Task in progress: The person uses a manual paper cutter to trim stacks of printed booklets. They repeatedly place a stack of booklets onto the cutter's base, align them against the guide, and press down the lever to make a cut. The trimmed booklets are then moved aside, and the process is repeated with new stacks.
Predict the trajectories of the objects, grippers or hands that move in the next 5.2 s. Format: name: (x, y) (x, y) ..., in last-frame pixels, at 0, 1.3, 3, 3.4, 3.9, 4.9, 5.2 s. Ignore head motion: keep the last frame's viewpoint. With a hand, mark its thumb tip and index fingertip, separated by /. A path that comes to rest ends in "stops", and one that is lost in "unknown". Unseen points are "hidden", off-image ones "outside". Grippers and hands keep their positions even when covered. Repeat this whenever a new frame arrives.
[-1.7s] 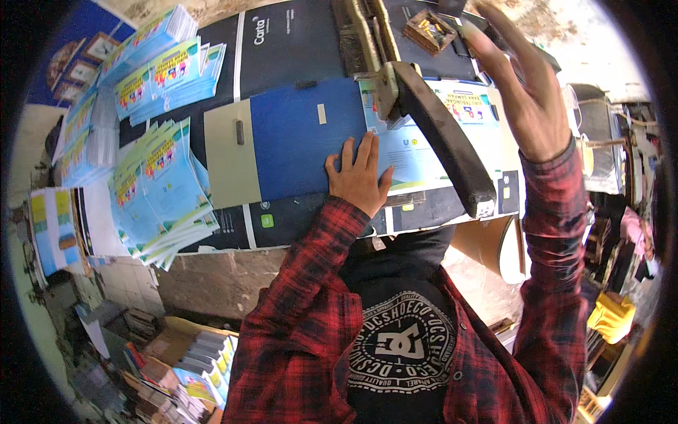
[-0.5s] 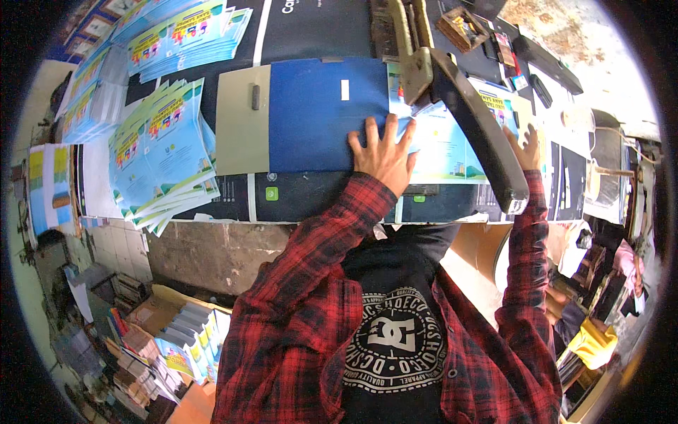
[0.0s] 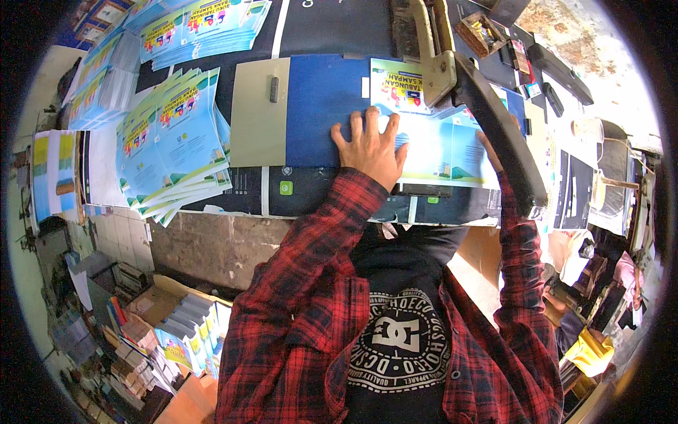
dark metal lever handle: (500, 129) (502, 137) (507, 136) (471, 117) (473, 114) (508, 127) (508, 127)
light blue printed booklet stack: (436, 122) (432, 127) (405, 120) (400, 118) (397, 119) (366, 116) (366, 116)
left hand: (403, 145)/(395, 116) (400, 143)/(387, 114) (409, 153)/(393, 114) (404, 156)/(392, 116) (404, 153)/(388, 116) (369, 148)/(351, 110) (370, 147)/(351, 110)
right hand: (481, 137)/(512, 120) (506, 116)/(484, 75) (535, 128)/(522, 51) (406, 248)/(393, 171) (436, 231)/(420, 179) (481, 118)/(464, 111) (595, 122)/(543, 39)

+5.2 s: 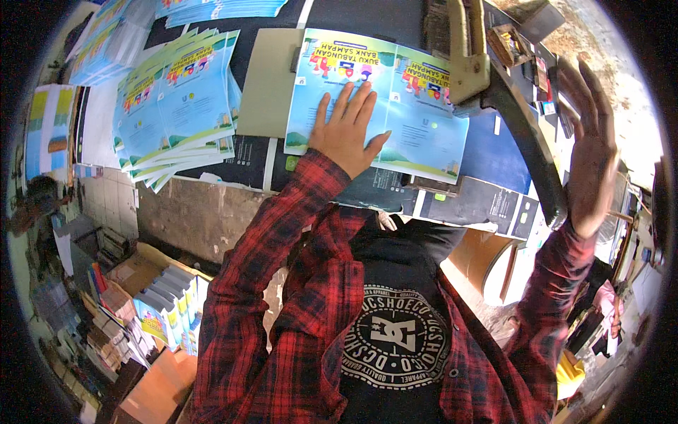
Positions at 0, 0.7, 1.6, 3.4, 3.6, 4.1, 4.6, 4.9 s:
dark metal lever handle: (527, 138) (485, 131) (533, 149) stops
light blue printed booklet stack: (381, 104) (388, 101) (302, 121) (173, 101) stops
light blue printed booklet stack: hidden hidden hidden (459, 158) (467, 140) (476, 135) stops
left hand: (385, 135)/(371, 94) (384, 133)/(372, 93) (208, 125)/(215, 100) (409, 134)/(410, 133) (417, 107)/(414, 106) (426, 102)/(420, 106) (433, 102)/(428, 108) (431, 108)/(422, 105)
right hand: (617, 152)/(580, 66) (413, 206)/(416, 172) (515, 175)/(523, 162) (487, 129)/(500, 116) (477, 135)/(493, 122) (492, 131)/(510, 118) (490, 128)/(506, 113) (468, 125)/(491, 105)

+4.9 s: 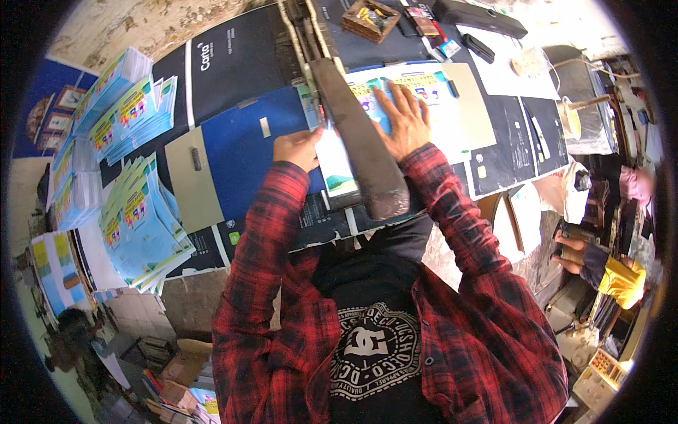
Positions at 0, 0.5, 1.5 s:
left hand: (322, 131)/(317, 131) (349, 167)/(324, 136) (348, 168)/(322, 133)
right hand: (365, 123)/(379, 89) (405, 106)/(417, 77) (316, 268)/(276, 222)

